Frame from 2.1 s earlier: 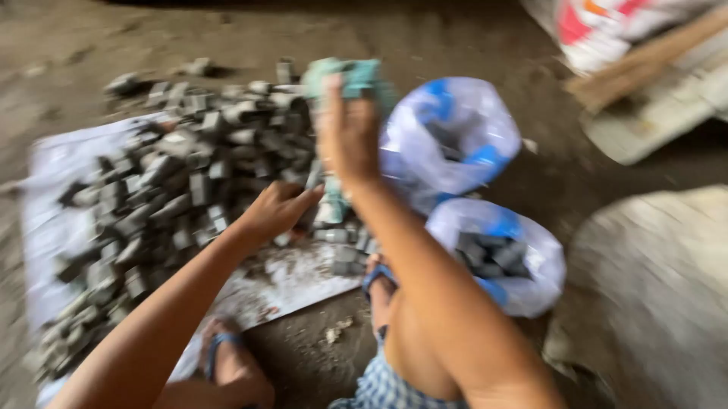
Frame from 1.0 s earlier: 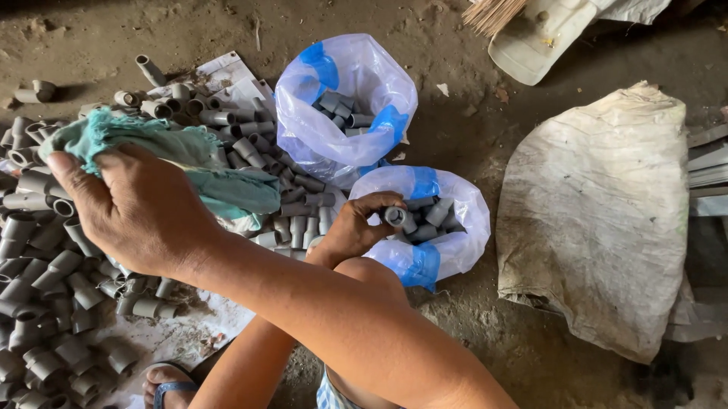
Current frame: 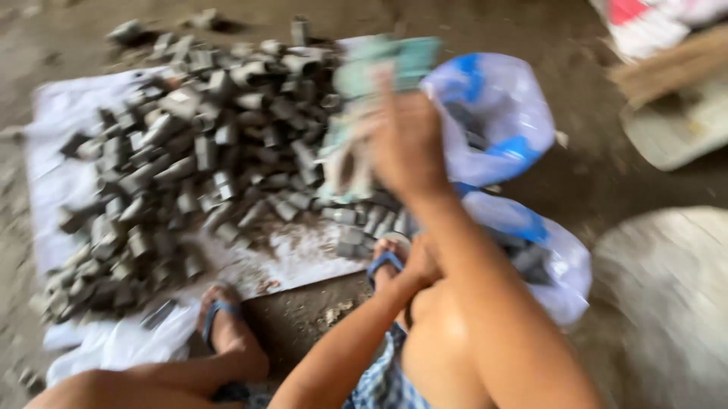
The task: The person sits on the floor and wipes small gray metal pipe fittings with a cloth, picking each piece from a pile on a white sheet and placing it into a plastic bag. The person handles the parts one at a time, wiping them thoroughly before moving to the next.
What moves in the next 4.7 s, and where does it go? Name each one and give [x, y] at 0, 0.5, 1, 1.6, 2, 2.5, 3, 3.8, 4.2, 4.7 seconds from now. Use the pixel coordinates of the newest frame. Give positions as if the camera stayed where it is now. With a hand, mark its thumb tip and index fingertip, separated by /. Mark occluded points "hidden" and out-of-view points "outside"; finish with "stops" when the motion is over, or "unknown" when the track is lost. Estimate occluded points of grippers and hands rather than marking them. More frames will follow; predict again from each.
teal cloth rag: [364, 97] [414, 145] [389, 156] [392, 157] [381, 160] [342, 115] [242, 231] [218, 94] [216, 95] [163, 100]
gray pipe fitting: hidden hidden [264, 213] [274, 189] [255, 161] [266, 129] [217, 138] [190, 121] [189, 104] [167, 100]
left hand: [461, 250]/[437, 232] [312, 229]/[306, 232] [262, 229]/[253, 227] [276, 197]/[268, 200] [261, 157]/[256, 144] [232, 110]/[240, 117] [216, 141]/[234, 121] [200, 97]/[222, 95] [162, 78]/[228, 85] [91, 49]/[199, 118]
right hand: [388, 122]/[381, 69] [492, 56]/[487, 70] [426, 99]/[465, 136] [425, 102]/[465, 134] [403, 95]/[433, 136] [383, 55]/[379, 30] [237, 152]/[237, 164] [216, 113]/[210, 118] [201, 83]/[233, 86] [169, 149]/[189, 100]

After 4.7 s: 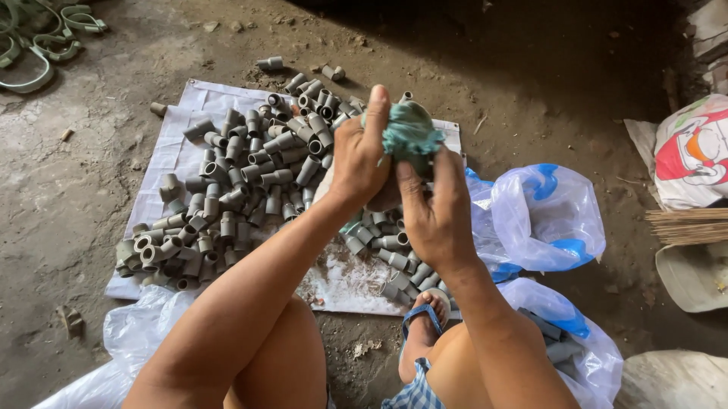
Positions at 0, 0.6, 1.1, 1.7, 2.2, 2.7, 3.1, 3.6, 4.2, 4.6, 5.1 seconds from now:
teal cloth rag: [409, 134] [433, 168] [435, 167] [464, 136] [431, 145] [434, 205] [515, 171] [428, 247] [457, 175] [477, 182] [441, 233]
gray pipe fitting: [385, 132] [370, 124] [430, 139] [441, 149] [426, 156] [411, 162] [421, 168] [426, 194] [447, 183] [422, 157] [434, 176]
left hand: [390, 95]/[404, 150] [398, 116]/[398, 111] [436, 145]/[412, 150] [453, 165]/[433, 147] [404, 144]/[425, 160] [414, 150]/[406, 182] [422, 155]/[402, 186] [432, 178]/[417, 200] [442, 166]/[438, 200] [464, 195]/[433, 164] [461, 225]/[464, 196]
right hand: [403, 164]/[418, 138] [495, 116]/[451, 127] [461, 126]/[440, 148] [480, 112]/[462, 125] [433, 144]/[433, 141] [501, 121]/[501, 127] [583, 134]/[581, 118] [433, 214]/[430, 207] [481, 136]/[488, 166] [531, 129]/[514, 124] [471, 157]/[475, 143]

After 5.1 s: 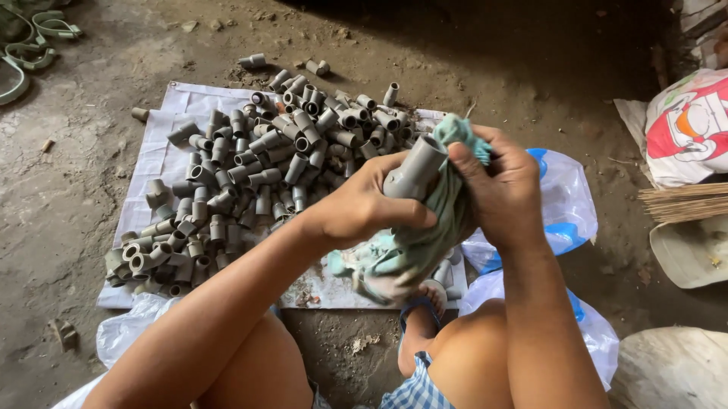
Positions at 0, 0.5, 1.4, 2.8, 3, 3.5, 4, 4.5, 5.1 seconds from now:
teal cloth rag: [427, 227] [385, 182] [523, 202] [403, 215] [392, 244] [395, 254] [374, 260] [371, 282] [370, 265]
gray pipe fitting: [415, 170] [330, 105] [372, 151] [410, 174] [392, 168] [383, 143] [382, 168] [377, 180] [371, 167]
left hand: [443, 219]/[445, 189] [386, 133]/[366, 104] [379, 189]/[382, 164] [387, 203]/[387, 168] [387, 194]/[382, 170] [403, 121]/[441, 133] [403, 133]/[431, 145] [384, 119]/[395, 111] [386, 105]/[387, 140]
right hand: [452, 148]/[457, 133] [445, 158]/[396, 197] [617, 168]/[579, 118] [433, 135]/[408, 168] [408, 156]/[404, 189] [406, 187]/[391, 206] [383, 212]/[410, 227] [369, 212]/[393, 227] [374, 215]/[370, 226]

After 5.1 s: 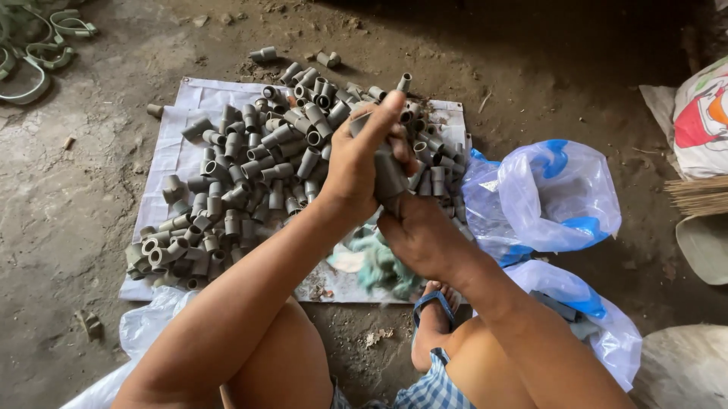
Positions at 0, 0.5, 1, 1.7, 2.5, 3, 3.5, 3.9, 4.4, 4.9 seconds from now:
teal cloth rag: [381, 261] [426, 240] [367, 264] [420, 246] [430, 218] [473, 205] [476, 148] [465, 144] [572, 196] [526, 201]
gray pipe fitting: [381, 162] [425, 119] [397, 157] [377, 154] [383, 175] [388, 194] [436, 257] [567, 309] hidden hidden
left hand: [397, 98]/[398, 134] [405, 111]/[421, 101] [385, 113]/[402, 109] [409, 176]/[395, 173] [422, 168]/[396, 171] [374, 122]/[389, 174] [458, 278]/[462, 272] [555, 304]/[548, 290] [388, 267]/[381, 276] [359, 253]/[360, 232]
right hand: [384, 211]/[380, 221] [415, 179]/[424, 188] [411, 194]/[416, 203] [415, 195]/[420, 203] [456, 144]/[480, 173] [520, 125]/[512, 139] [473, 136]/[472, 137] [456, 158]/[456, 143] [649, 151]/[649, 146] [605, 152]/[592, 149]

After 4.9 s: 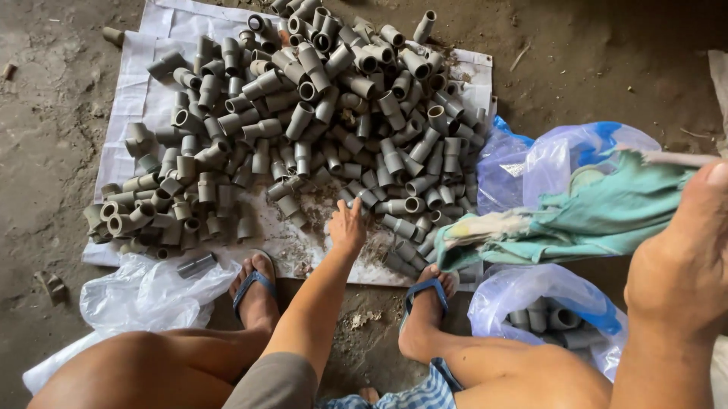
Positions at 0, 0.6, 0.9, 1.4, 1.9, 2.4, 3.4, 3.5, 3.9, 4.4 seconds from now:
teal cloth rag: [574, 216] [563, 202] [557, 211] [533, 199] [436, 203] [438, 289] [411, 254] [405, 249] [461, 218] [440, 251]
gray pipe fitting: [348, 201] [350, 227] [355, 224] [377, 131] [462, 134] [442, 158] [422, 140] [413, 127] [369, 59] [443, 176]
left hand: [354, 224]/[357, 200] [336, 203]/[334, 210] [349, 230]/[344, 223] [380, 130]/[375, 123] [500, 109]/[456, 132] [413, 53]/[409, 93] [509, 146]/[491, 121] [510, 119]/[504, 100] [429, 83]/[412, 113] [432, 204]/[451, 164]
right hand: [719, 172]/[689, 158] [642, 156]/[636, 163] [621, 169]/[626, 168] [594, 189]/[620, 129] [492, 142]/[465, 164] [519, 167]/[476, 186] [473, 145]/[456, 146] [485, 138]/[459, 155] [539, 150]/[522, 161] [431, 190]/[459, 167]

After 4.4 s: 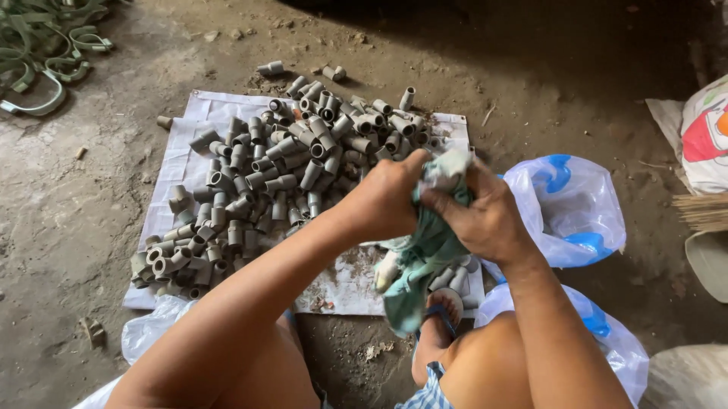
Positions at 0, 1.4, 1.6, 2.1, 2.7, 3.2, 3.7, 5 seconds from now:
teal cloth rag: [427, 239] [424, 227] [410, 220] [440, 214] [411, 249] [432, 177] [404, 243] [458, 200]
gray pipe fitting: [422, 185] [426, 141] [407, 130] [411, 184] [405, 210] [380, 140] [404, 156] [397, 171]
left hand: [419, 209]/[427, 178] [449, 158]/[442, 99] [407, 96]/[434, 111] [411, 133]/[424, 191] [435, 149]/[438, 173] [382, 92]/[409, 124] [420, 128]/[439, 140] [394, 182]/[399, 149]
right hand: [415, 194]/[432, 177] [458, 133]/[428, 143] [417, 172]/[438, 178] [442, 174]/[436, 180] [412, 191]/[438, 198] [461, 154]/[450, 177] [418, 176]/[424, 193] [478, 142]/[494, 158]

